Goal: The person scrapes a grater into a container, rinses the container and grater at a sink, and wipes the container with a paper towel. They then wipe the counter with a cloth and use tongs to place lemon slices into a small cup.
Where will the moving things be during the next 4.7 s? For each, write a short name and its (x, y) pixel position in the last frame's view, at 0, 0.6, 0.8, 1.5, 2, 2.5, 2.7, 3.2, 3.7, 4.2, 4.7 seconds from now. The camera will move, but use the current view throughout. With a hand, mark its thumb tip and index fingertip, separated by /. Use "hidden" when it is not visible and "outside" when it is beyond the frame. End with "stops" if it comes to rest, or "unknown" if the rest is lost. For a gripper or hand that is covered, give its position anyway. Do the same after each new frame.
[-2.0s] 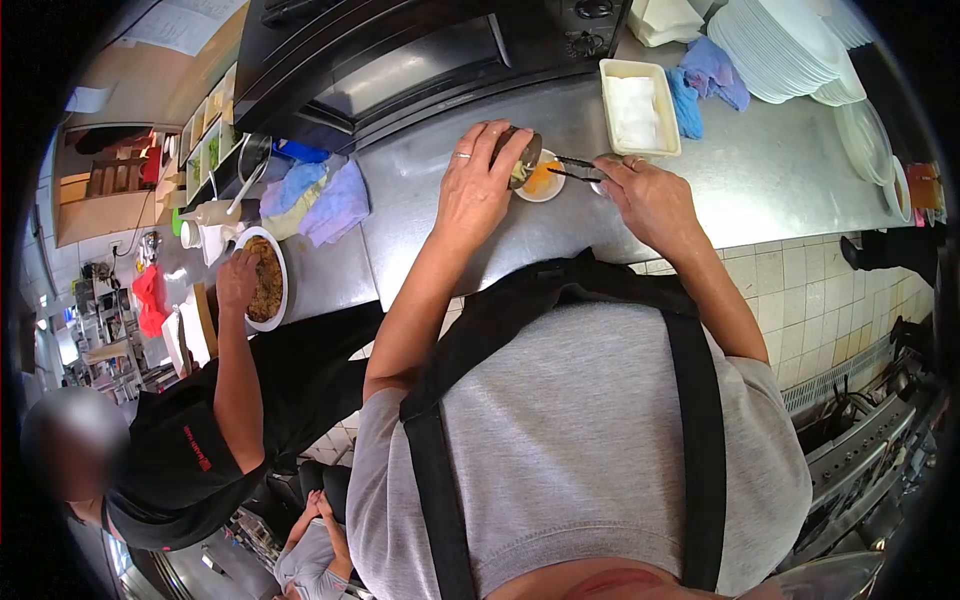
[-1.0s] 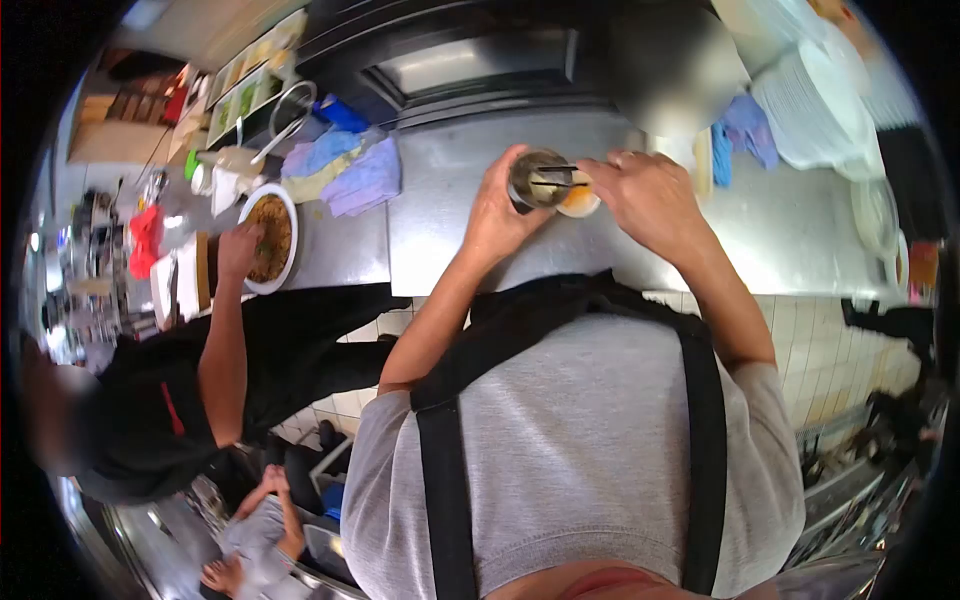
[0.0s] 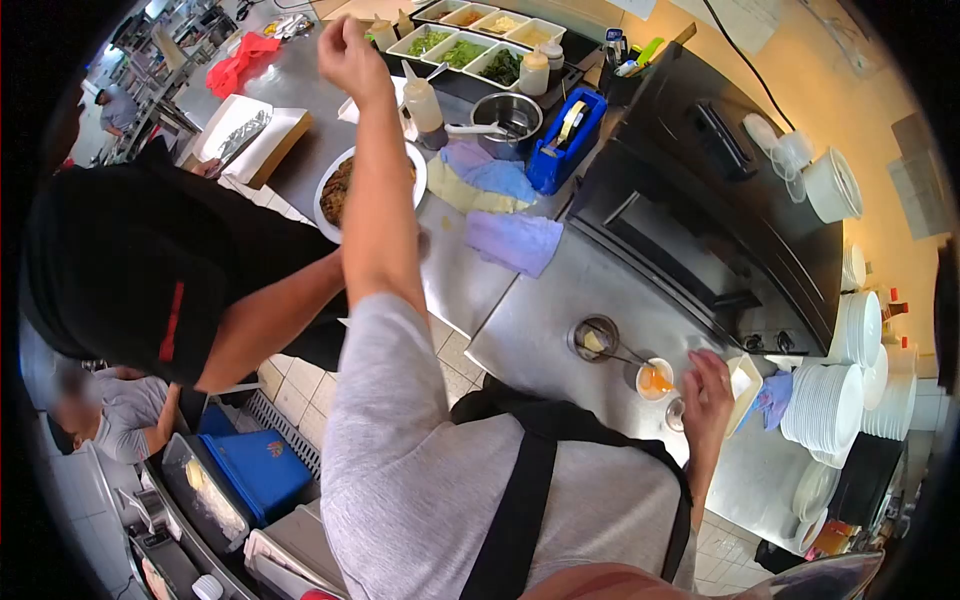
small white bowl with orange food: (654, 378) (654, 378) (654, 378) (654, 378) (654, 378) (654, 378) (654, 378) (655, 382) (656, 405) (527, 374) (384, 211)
left hand: (360, 22)/(356, 21) (417, 47)/(417, 46) (424, 49)/(426, 47) outside (661, 370)/(669, 365) (663, 372)/(662, 369) (666, 379)/(665, 377) (667, 386)/(667, 384) (677, 410)/(700, 396) (519, 412)/(536, 345) (392, 230)/(367, 190)
right hand: (689, 376)/(694, 356) (708, 374)/(707, 365) (708, 353)/(706, 346) (713, 365)/(714, 356) (681, 411)/(683, 406) (677, 428)/(679, 421) (678, 424)/(679, 417) (671, 394)/(670, 378) (674, 418)/(674, 399) (556, 378)/(551, 353) (463, 289)/(467, 265)

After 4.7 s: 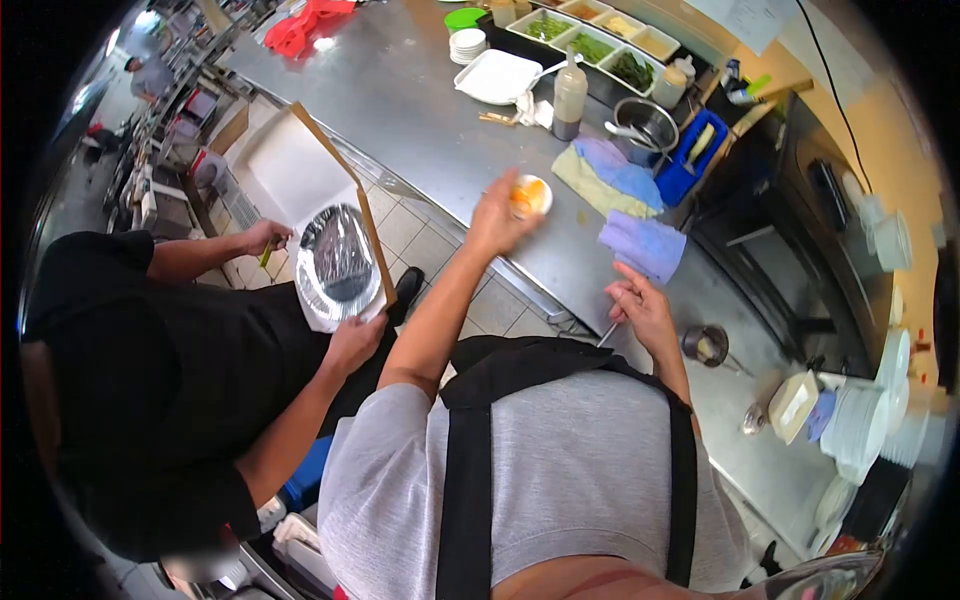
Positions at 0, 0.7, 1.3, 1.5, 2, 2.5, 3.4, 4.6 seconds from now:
small white bowl with orange food: (528, 196) (414, 80) (414, 42) (444, 23) (475, 15) (445, 10) stops
purple cloth with red marking: (642, 244) (642, 244) (642, 244) (642, 244) (642, 244) (642, 244) (642, 244) (466, 181)
left hand: (537, 218)/(513, 171) (426, 91)/(400, 66) (423, 56)/(406, 27) (450, 40)/(436, 7) (485, 30)/outside (453, 23)/outside (434, 17)/(416, 4) (390, 122)/(393, 116)
right hand: (616, 289)/(616, 265) (554, 15)/(560, 15) (559, 22)/(562, 22) (558, 19)/(561, 19) (481, 9)/(483, 9) outside (570, 123)/(573, 123) (474, 184)/(484, 163)

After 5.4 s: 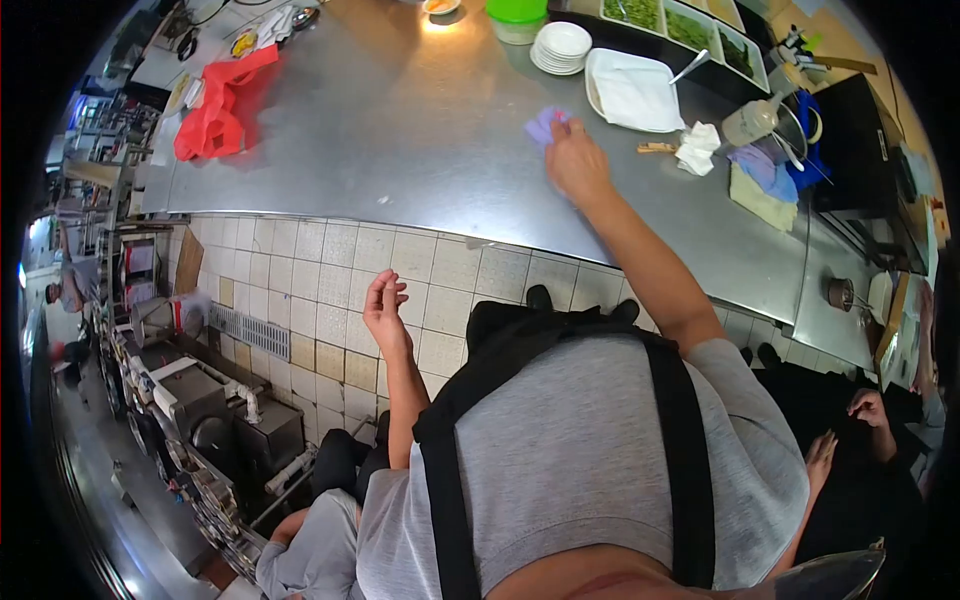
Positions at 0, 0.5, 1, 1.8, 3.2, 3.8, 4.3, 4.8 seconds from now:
purple cloth with red marking: (547, 126) (426, 319) (595, 271) (419, 311) (747, 386) (799, 191) (731, 310) (758, 198)
left hand: (389, 282)/(390, 271) (337, 322)/(335, 311) (349, 340)/(349, 330) (453, 365)/(441, 353) (560, 254)/(568, 232) (618, 283)/(624, 258) (648, 257)/(658, 236) (657, 264)/(666, 242)
right hand: (553, 148)/(559, 125) (413, 298)/(404, 302) (599, 256)/(583, 258) (389, 279)/(386, 286) (765, 367)/(762, 363) (815, 207)/(814, 188) (756, 335)/(751, 312) (819, 273)/(838, 260)

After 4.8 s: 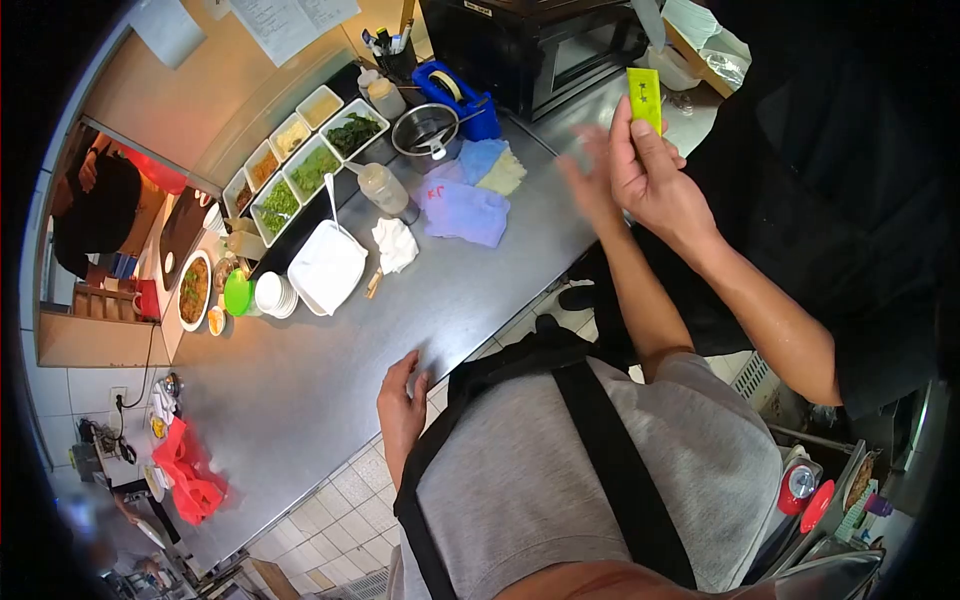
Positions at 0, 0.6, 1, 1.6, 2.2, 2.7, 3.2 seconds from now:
small metal cup: (616, 132) (607, 130) (464, 258) (431, 287) (408, 297) stops
small metal tongs: hidden hidden (443, 214) (430, 197) hidden hidden hidden
small shiny metal lid: (682, 105) (682, 105) (682, 105) (682, 105) (682, 105) (682, 105) (640, 93)
left hand: (424, 375)/(415, 355) (438, 357)/(428, 335) (477, 287)/(432, 246) (452, 298)/(405, 271) (433, 297)/(383, 288) stops
right hand: (546, 190)/(545, 155) (604, 143)/(633, 124) (469, 280)/(459, 213) (422, 215)/(422, 200) (571, 70)/(570, 72) (667, 100)/(684, 96) (639, 100)/(646, 91)

